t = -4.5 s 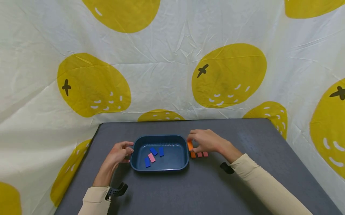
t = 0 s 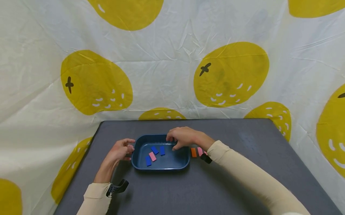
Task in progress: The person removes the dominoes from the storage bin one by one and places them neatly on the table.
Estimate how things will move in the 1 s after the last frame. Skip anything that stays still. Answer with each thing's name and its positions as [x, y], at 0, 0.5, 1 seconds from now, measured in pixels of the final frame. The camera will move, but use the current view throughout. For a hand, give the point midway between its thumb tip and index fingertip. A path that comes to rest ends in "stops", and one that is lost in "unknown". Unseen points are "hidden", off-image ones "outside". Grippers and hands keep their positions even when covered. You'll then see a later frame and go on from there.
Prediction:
right hand: [173, 146] [167, 150] [165, 150]

